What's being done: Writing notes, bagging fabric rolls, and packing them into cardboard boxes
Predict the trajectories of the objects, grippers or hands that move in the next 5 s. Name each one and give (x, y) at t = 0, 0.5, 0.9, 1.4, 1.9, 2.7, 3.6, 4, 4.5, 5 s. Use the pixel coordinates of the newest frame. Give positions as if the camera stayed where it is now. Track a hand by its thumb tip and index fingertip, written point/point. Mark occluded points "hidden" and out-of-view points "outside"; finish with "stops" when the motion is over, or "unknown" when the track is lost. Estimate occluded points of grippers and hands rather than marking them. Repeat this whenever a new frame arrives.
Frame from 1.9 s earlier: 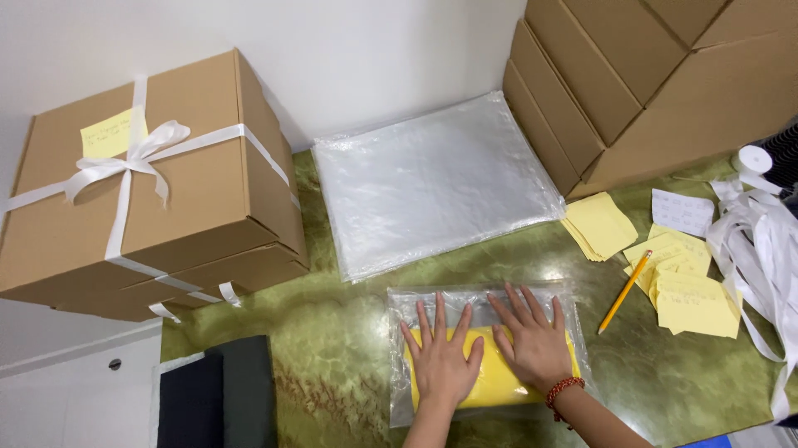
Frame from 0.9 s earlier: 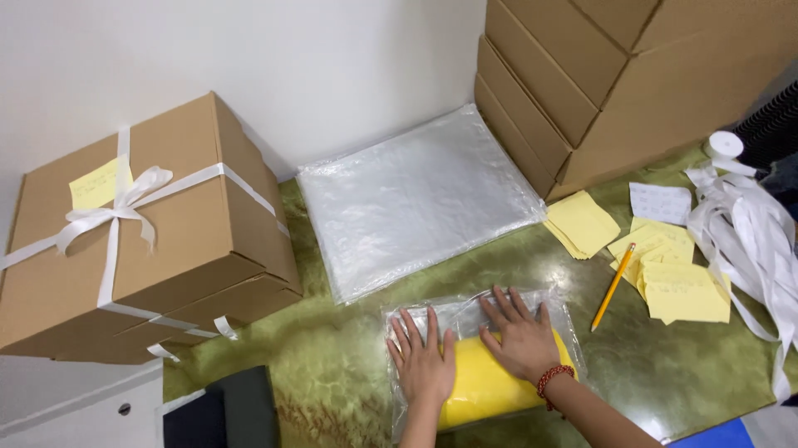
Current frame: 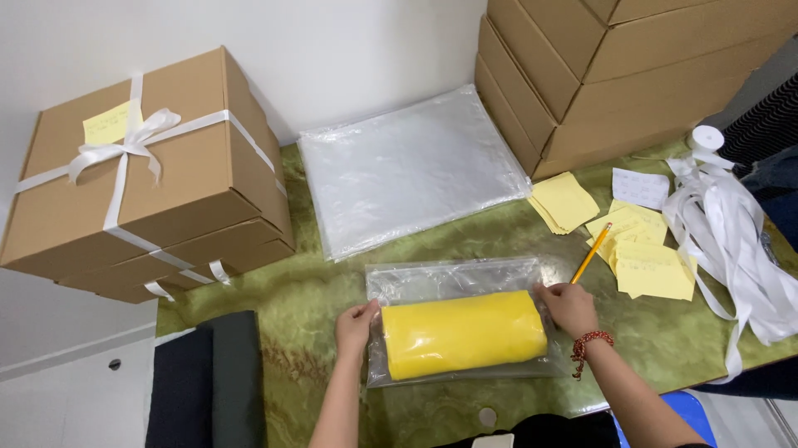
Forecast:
yellow fabric roll in clear plastic bag: (463, 333) (438, 336) (437, 329) stops
brown cardboard mailer box: hidden hidden hidden outside outside outside (429, 175) (442, 199) (443, 207) (428, 179)
left hand: (381, 302)/(377, 307) (348, 322)/(349, 327) (375, 232)/(374, 222) outside outside outside (324, 271)/(306, 241) (339, 264)/(332, 257) (323, 275)/(326, 267) (308, 268)/(306, 265)
right hand: (533, 287)/(538, 297) (500, 275)/(504, 296) (528, 224)/(520, 216) outside outside outside (472, 258)/(440, 235) (475, 271)/(440, 242) (462, 260)/(432, 249) (444, 74)/(386, 16)

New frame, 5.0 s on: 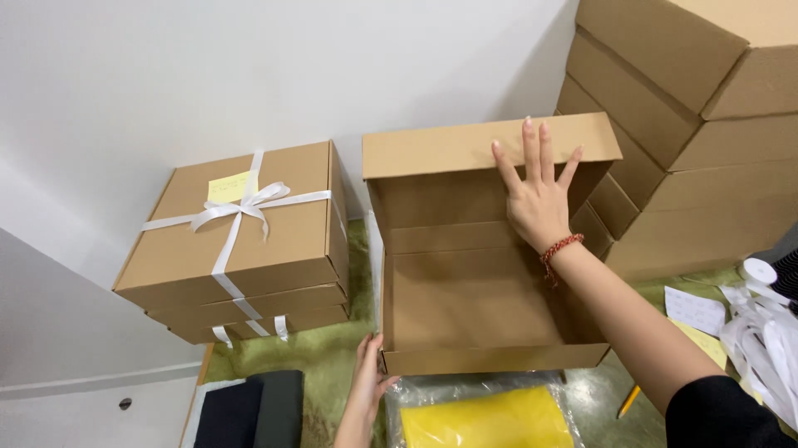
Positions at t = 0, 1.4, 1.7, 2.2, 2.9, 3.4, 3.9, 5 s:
yellow fabric roll in clear plastic bag: (484, 421) (480, 440) outside outside (498, 338) (484, 296) (476, 299) (476, 299)
brown cardboard mailer box: (489, 268) (476, 264) (476, 264) (476, 264) (476, 264) (476, 264) (482, 263) (476, 256)
left hand: (380, 336)/(371, 332) (401, 422)/(398, 431) outside outside (429, 333)/(416, 331) (429, 308)/(420, 296) (414, 306)/(402, 284) (384, 301)/(388, 287)
right hand: (531, 186)/(494, 141) (545, 426)/(551, 432) outside outside (566, 329)/(577, 320) (531, 293)/(548, 280) (557, 226)/(563, 210) (571, 217)/(589, 205)

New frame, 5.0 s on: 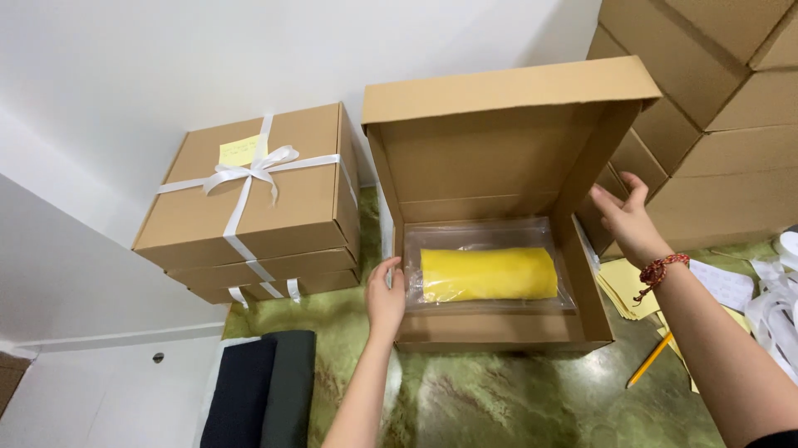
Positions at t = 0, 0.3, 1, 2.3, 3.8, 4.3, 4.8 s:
brown cardboard mailer box: (493, 230) (501, 261) (500, 276) (520, 218) (512, 183) (508, 227) (503, 263)
left hand: (395, 273)/(400, 260) (380, 292)/(386, 277) (374, 345)/(375, 333) (367, 210)/(388, 191) (384, 205)/(374, 181) (387, 242)/(380, 235) (403, 293)/(401, 298)
right hand: (596, 189)/(618, 176) (634, 204)/(669, 164) (635, 364)/(615, 351) (699, 191)/(668, 175) (647, 184)/(654, 159) (640, 237)/(630, 237) (601, 295)/(621, 312)

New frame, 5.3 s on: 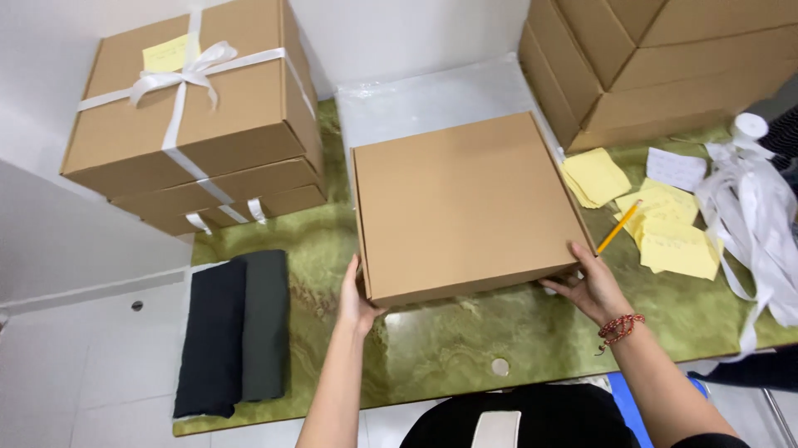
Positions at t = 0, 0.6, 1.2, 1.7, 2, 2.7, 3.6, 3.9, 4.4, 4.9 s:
brown cardboard mailer box: (464, 208) (471, 232) stops
white satin ribbon strip: hidden (782, 307) (782, 307) (782, 307) (782, 307) (762, 292) (725, 244) (745, 257) (710, 275) (604, 278)
white satin ribbon strip: hidden hidden (737, 237) (657, 224) (601, 235) (637, 236) (657, 243) stops
left hand: (359, 251)/(366, 257) (507, 264)/(502, 243) (618, 245)/(625, 232) (641, 225)/(639, 231) (575, 207)/(582, 208) (609, 211)/(602, 200) (671, 208)/(674, 245) (634, 198)/(640, 235) (651, 213)/(660, 244) (612, 227)/(623, 277)
right hand: (570, 244)/(571, 241) (643, 292)/(647, 285) (701, 290)/(716, 289) (647, 248)/(622, 243) (644, 239)/(649, 235) (732, 307)/(765, 310) outside/(737, 234) (739, 234)/(699, 252) (724, 252)/(676, 256) (614, 223)/(568, 238)

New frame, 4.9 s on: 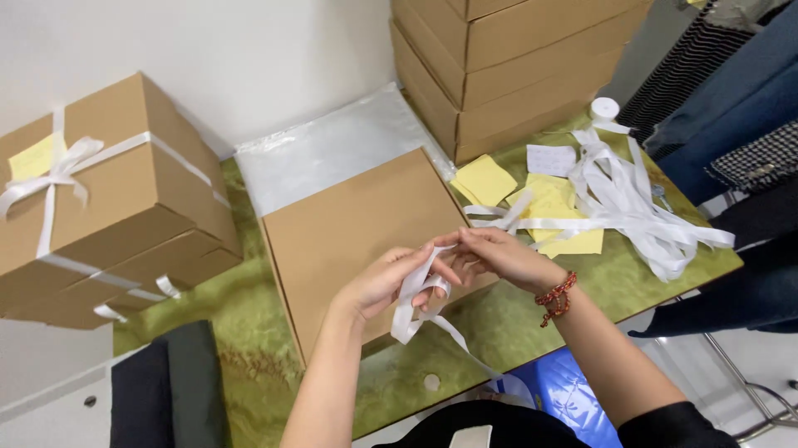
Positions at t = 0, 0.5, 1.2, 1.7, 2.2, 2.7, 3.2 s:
white satin ribbon strip: (418, 289) (297, 415) outside hidden hidden hidden hidden
left hand: (437, 237)/(463, 276) (353, 307)/(384, 313) outside outside outside outside outside
right hand: (460, 227)/(434, 246) (463, 342)/(452, 359) outside outside outside outside outside

